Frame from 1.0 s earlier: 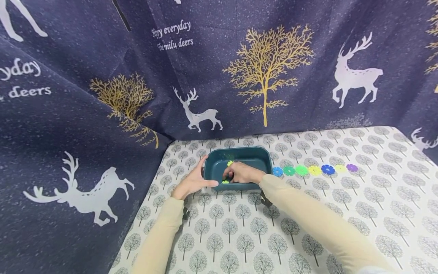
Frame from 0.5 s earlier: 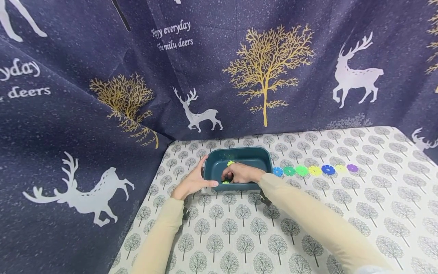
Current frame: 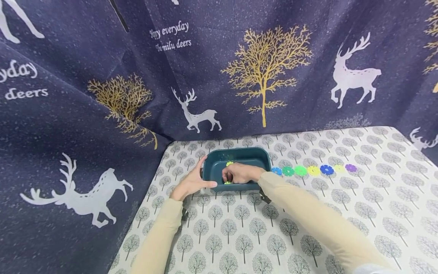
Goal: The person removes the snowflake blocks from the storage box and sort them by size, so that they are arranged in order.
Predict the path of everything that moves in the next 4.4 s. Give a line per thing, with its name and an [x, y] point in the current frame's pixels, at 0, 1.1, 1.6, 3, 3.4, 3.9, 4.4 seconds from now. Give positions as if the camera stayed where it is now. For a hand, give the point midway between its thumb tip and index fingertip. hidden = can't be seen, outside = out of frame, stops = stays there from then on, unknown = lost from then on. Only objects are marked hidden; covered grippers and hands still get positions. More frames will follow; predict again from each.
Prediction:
yellow-green snowflake block: [227, 183] [231, 180] [241, 175] [302, 164] [329, 165] [358, 162] [365, 164]
right hand: [231, 183] [231, 180] [240, 179] [300, 167] [326, 166] [356, 163] [364, 166]

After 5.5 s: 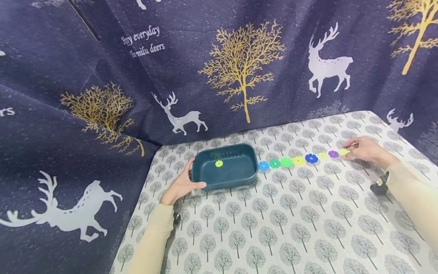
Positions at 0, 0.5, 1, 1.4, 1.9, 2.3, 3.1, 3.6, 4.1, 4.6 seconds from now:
right hand: [346, 152] [325, 141] [266, 150] [235, 158] [218, 166] stops

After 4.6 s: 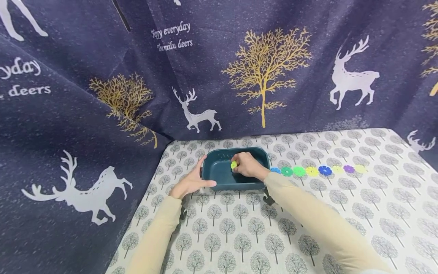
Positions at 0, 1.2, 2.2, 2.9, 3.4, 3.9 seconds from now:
yellow-green snowflake block: [234, 164] [264, 159] [312, 153] [368, 157] [377, 166] [374, 166]
right hand: [231, 167] [260, 160] [308, 154] [365, 159] [375, 166] [374, 165]

